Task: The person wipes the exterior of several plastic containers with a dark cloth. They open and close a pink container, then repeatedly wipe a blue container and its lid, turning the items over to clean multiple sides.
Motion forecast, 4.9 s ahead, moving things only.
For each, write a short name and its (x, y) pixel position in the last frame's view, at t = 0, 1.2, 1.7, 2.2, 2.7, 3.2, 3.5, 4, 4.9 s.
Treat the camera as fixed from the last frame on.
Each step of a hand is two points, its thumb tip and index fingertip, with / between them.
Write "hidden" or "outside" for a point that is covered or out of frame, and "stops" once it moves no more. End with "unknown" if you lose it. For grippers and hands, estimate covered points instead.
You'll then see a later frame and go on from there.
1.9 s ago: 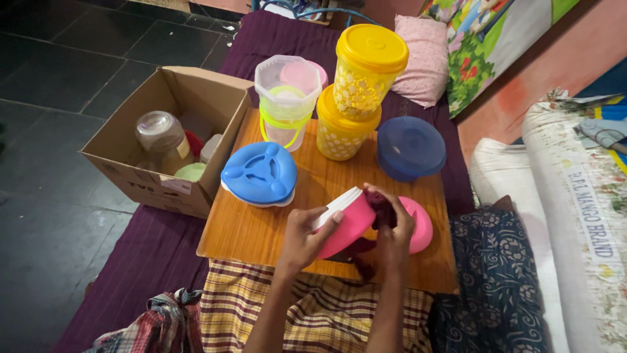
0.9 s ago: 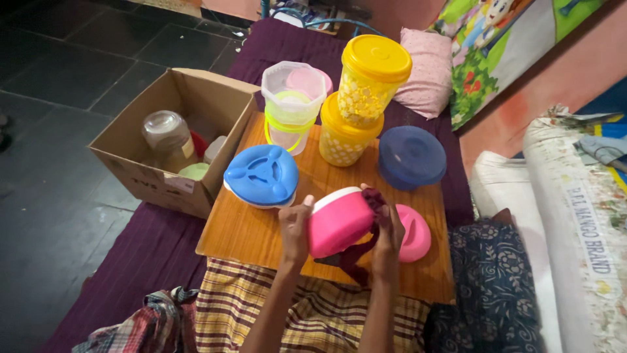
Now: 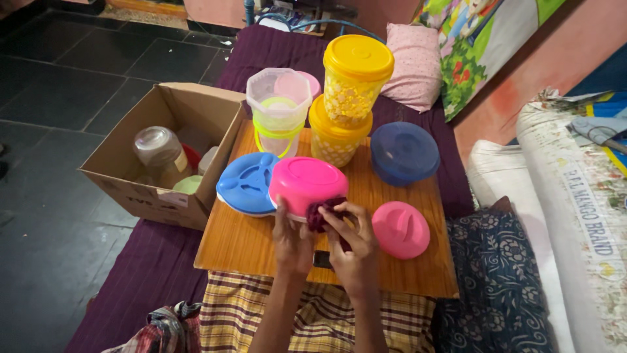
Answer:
pink container with steel interior: (308, 186) (340, 215) (343, 184) (341, 215) (330, 203) (330, 201) (330, 201) (330, 201) (329, 190)
pink lid with ridge handle: (401, 229) (401, 229) (401, 229) (401, 229) (401, 229) (401, 229) (398, 229) (420, 227) (343, 225)
dark maroon cloth: (326, 214) (370, 207) (366, 230) (384, 237) (409, 227) (378, 219) (383, 236) stops
left hand: (276, 204)/(296, 184) (297, 206)/(317, 222) (337, 220)/(337, 205) (336, 243)/(342, 234) (322, 227)/(324, 219) (325, 214)/(326, 207) (316, 208)/(318, 202) (322, 211)/(322, 206) (324, 212)/(306, 185)
right hand: (326, 227)/(323, 207) (383, 204)/(370, 198) (378, 214)/(374, 225) (391, 226)/(387, 217) (400, 219)/(420, 216) (362, 221)/(399, 201) (384, 242)/(407, 219) (390, 239)/(432, 212) (318, 248)/(336, 202)

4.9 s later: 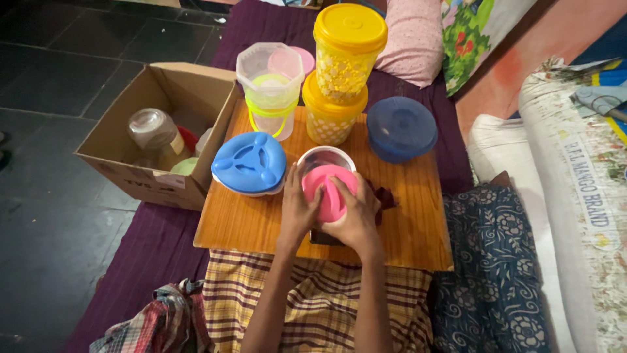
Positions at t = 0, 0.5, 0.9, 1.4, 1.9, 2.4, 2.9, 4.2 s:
pink container with steel interior: (325, 165) (327, 184) (333, 201) (329, 193) (336, 203) (335, 203) (336, 205) (323, 184)
pink lid with ridge handle: (329, 192) (322, 175) (323, 194) (331, 203) (327, 196) (327, 195) (330, 199) (346, 183)
left hand: (322, 188)/(302, 161) (322, 189)/(299, 165) (327, 192)/(313, 181) (325, 191)/(315, 179) (324, 193)/(313, 183) (323, 192)/(313, 186) (326, 191)/(314, 182) (315, 203)/(327, 179)
right hand: (316, 223)/(333, 177) (314, 195)/(334, 160) (318, 228)/(339, 181) (330, 236)/(359, 179) (319, 230)/(345, 180) (322, 230)/(346, 180) (341, 202)/(346, 182) (361, 190)/(362, 172)

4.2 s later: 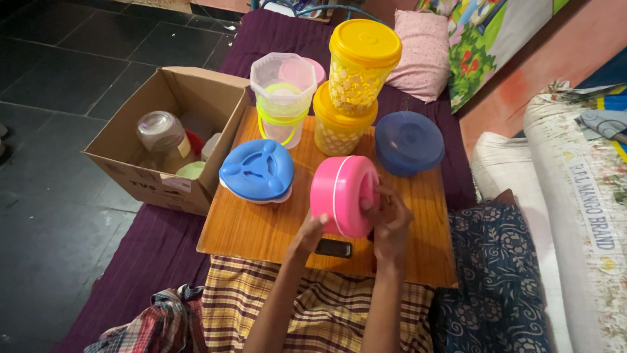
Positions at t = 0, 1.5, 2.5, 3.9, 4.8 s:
pink container with steel interior: (329, 195) (308, 204) (312, 207) (273, 158) (271, 188)
pink lid with ridge handle: (359, 197) (338, 211) (346, 211) (269, 132) (233, 162)
left hand: (322, 214)/(332, 190) (303, 232)/(318, 199) (318, 233)/(322, 223) (218, 175)/(213, 165) (217, 179)/(220, 163)
right hand: (371, 204)/(371, 186) (341, 229)/(359, 203) (350, 216)/(359, 199) (304, 180)/(332, 145) (279, 202)/(293, 168)

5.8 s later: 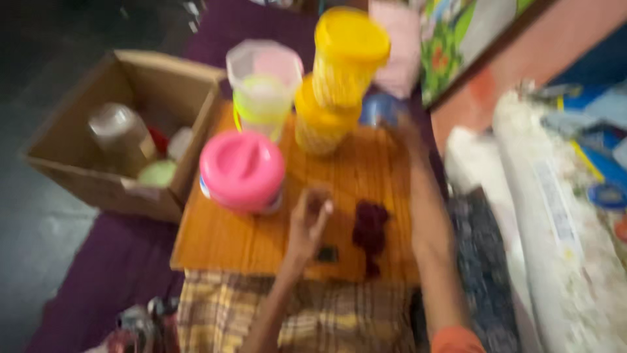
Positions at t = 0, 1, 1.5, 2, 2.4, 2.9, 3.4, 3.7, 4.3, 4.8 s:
translucent blue bowl: (383, 113) (400, 211) (403, 223) (407, 237) (433, 201) (365, 277) (351, 258) (350, 253) (355, 273) (358, 281)
translucent blue round lid: (384, 104) (397, 194) (408, 190) (422, 185) (436, 179) (364, 238) (357, 235) (355, 232) (391, 275) (394, 282)
left hand: (332, 202)/(330, 196) (311, 317)/(311, 312) (308, 320)/(306, 314) (312, 323)/(309, 316) (319, 312)/(313, 304) (315, 284)/(328, 243) (303, 275)/(328, 246) (310, 281)/(331, 248) (354, 321)/(319, 224) (347, 300)/(325, 223)
right hand: (374, 119)/(395, 97) (381, 196)/(392, 180) (391, 222)/(401, 201) (382, 212)/(407, 184) (421, 222)/(453, 229) (361, 316)/(382, 259) (346, 305)/(363, 259) (343, 302)/(356, 259) (395, 306)/(383, 250) (393, 315)/(396, 241)

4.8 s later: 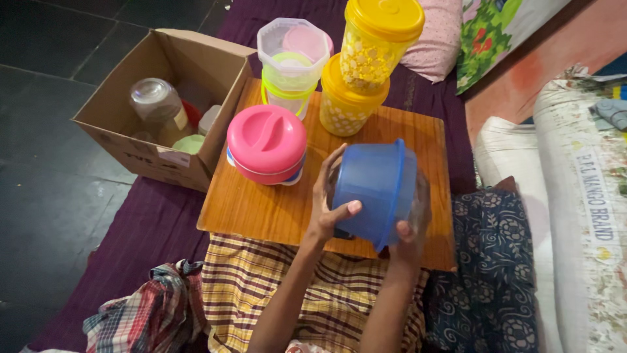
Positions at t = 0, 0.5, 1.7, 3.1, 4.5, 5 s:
dark maroon cloth: (381, 203) (381, 203) (381, 203) (381, 203) (389, 235) (388, 211)
translucent blue bowl: (372, 192) (331, 182) (305, 178) (305, 179) (303, 184) (328, 191)
translucent blue round lid: (407, 195) (479, 232) (412, 210) (403, 182) stops
left hand: (360, 207)/(343, 144) (308, 196)/(312, 160) (268, 218)/(287, 197) (255, 211)/(273, 194) (249, 207)/(274, 179) (271, 209)/(301, 183)
right hand: (403, 222)/(411, 168) (437, 250)/(471, 183) (359, 222)/(371, 188) (400, 218)/(408, 193) (378, 230)/(400, 227) (377, 195)/(385, 191)

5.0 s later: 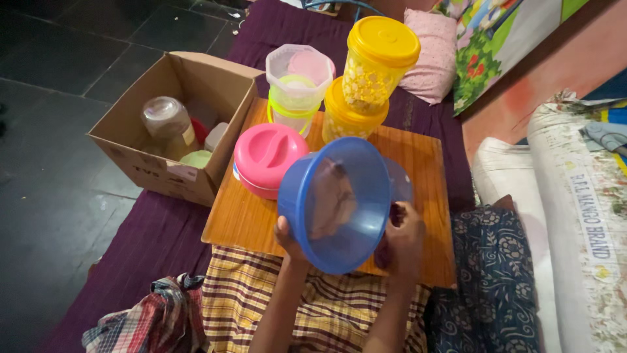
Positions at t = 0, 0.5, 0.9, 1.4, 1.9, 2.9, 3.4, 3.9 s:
dark maroon cloth: (392, 226) (434, 231) (472, 247) (416, 242) (401, 253) (448, 201) (403, 231) (395, 216)
translucent blue bowl: (334, 205) (335, 204) (335, 202) (333, 199) (338, 199) (328, 198) (329, 193) (332, 194)
left hand: (279, 220)/(308, 196) (278, 218)/(309, 191) (276, 217)/(312, 193) (276, 214)/(308, 190) (279, 209)/(304, 188) (268, 207)/(289, 186) (285, 206)/(285, 183) (304, 201)/(277, 195)
right hand: (381, 210)/(389, 207) (425, 219)/(446, 207) (467, 234)/(514, 234) (384, 253)/(411, 223) (399, 241)/(407, 233) (449, 221)/(458, 214) (382, 251)/(424, 210) (381, 212)/(399, 215)

